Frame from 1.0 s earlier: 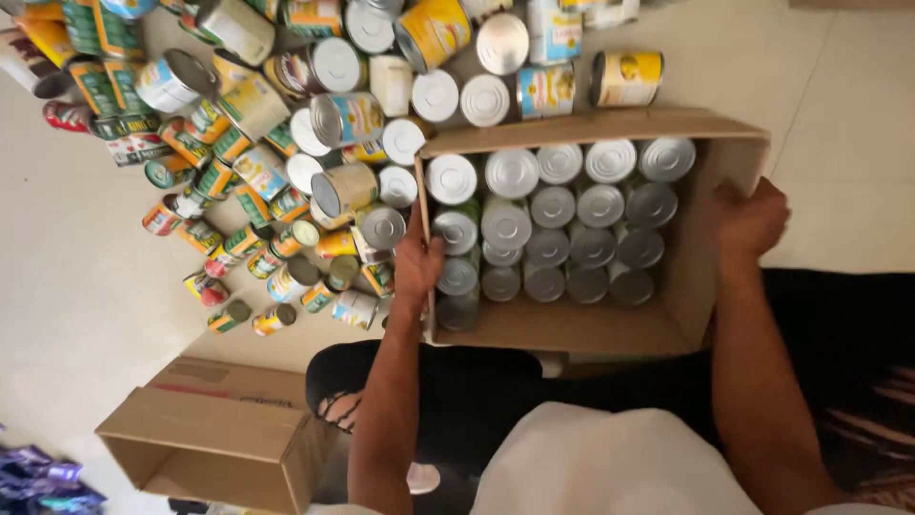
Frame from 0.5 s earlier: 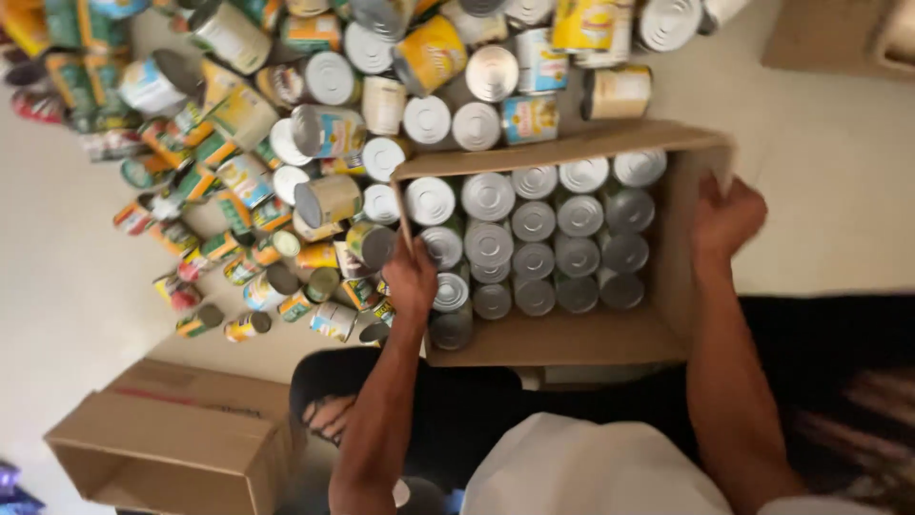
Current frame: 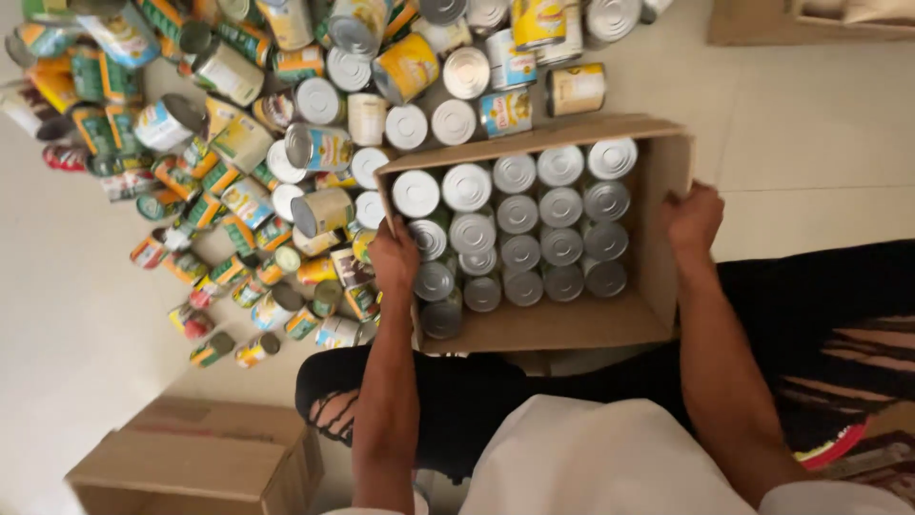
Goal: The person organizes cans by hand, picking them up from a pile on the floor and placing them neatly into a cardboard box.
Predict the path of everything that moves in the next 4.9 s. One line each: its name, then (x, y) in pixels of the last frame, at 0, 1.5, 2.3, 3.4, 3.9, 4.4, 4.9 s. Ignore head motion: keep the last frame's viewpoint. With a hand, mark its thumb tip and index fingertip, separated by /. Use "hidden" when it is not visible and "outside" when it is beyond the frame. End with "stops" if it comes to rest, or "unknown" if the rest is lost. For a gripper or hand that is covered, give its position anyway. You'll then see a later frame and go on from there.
cream and yellow can: (576, 89) (557, 80) outside hidden hidden hidden hidden
light blue can with yellow picture: (505, 112) (505, 112) (505, 112) (526, 88) outside hidden hidden
cream can with silver lid: (452, 122) (446, 109) (416, 53) (438, 67) stops
white and light blue can: (510, 57) (510, 57) (510, 57) (510, 57) (510, 57) (496, 65) outside
brown chocolate-label can: (466, 72) (466, 72) (466, 72) (392, 4) (370, 26) stops
left hand: (397, 219)/(398, 224) (440, 93)/(404, 87) (425, 85)/(376, 69) (434, 7)/outside (412, 118)/(395, 113) (397, 133)/(353, 116) (402, 118)/(353, 105)
right hand: (668, 195)/(678, 194) (566, 53)/(591, 64) outside (511, 96)/(540, 90) (548, 55)/(600, 70) (490, 87)/(518, 87) outside

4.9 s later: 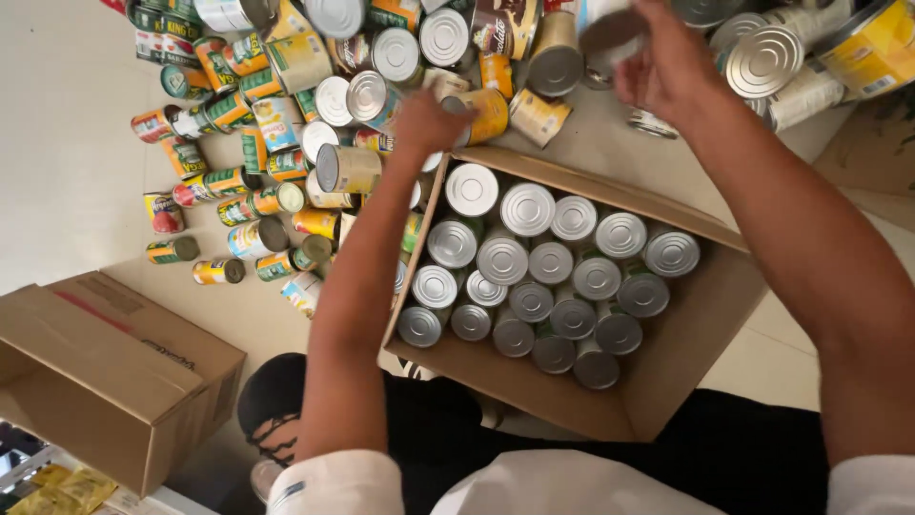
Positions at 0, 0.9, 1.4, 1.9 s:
open cardboard box of cans: (560, 286) (560, 286) (559, 289) (586, 236)
yellow can with silver lid: (478, 117) (339, 8) stops
white and light blue can: (612, 29) (568, 25) stops
large yellow can: (555, 54) outside hidden hidden
left hand: (479, 116)/(435, 80) (443, 137)/(414, 114) (433, 216)/(433, 197) (436, 153)/(434, 150)
right hand: (634, 3)/(621, 35) (696, 41)/(741, 9) (746, 258)/(742, 234) (778, 140)/(792, 129)

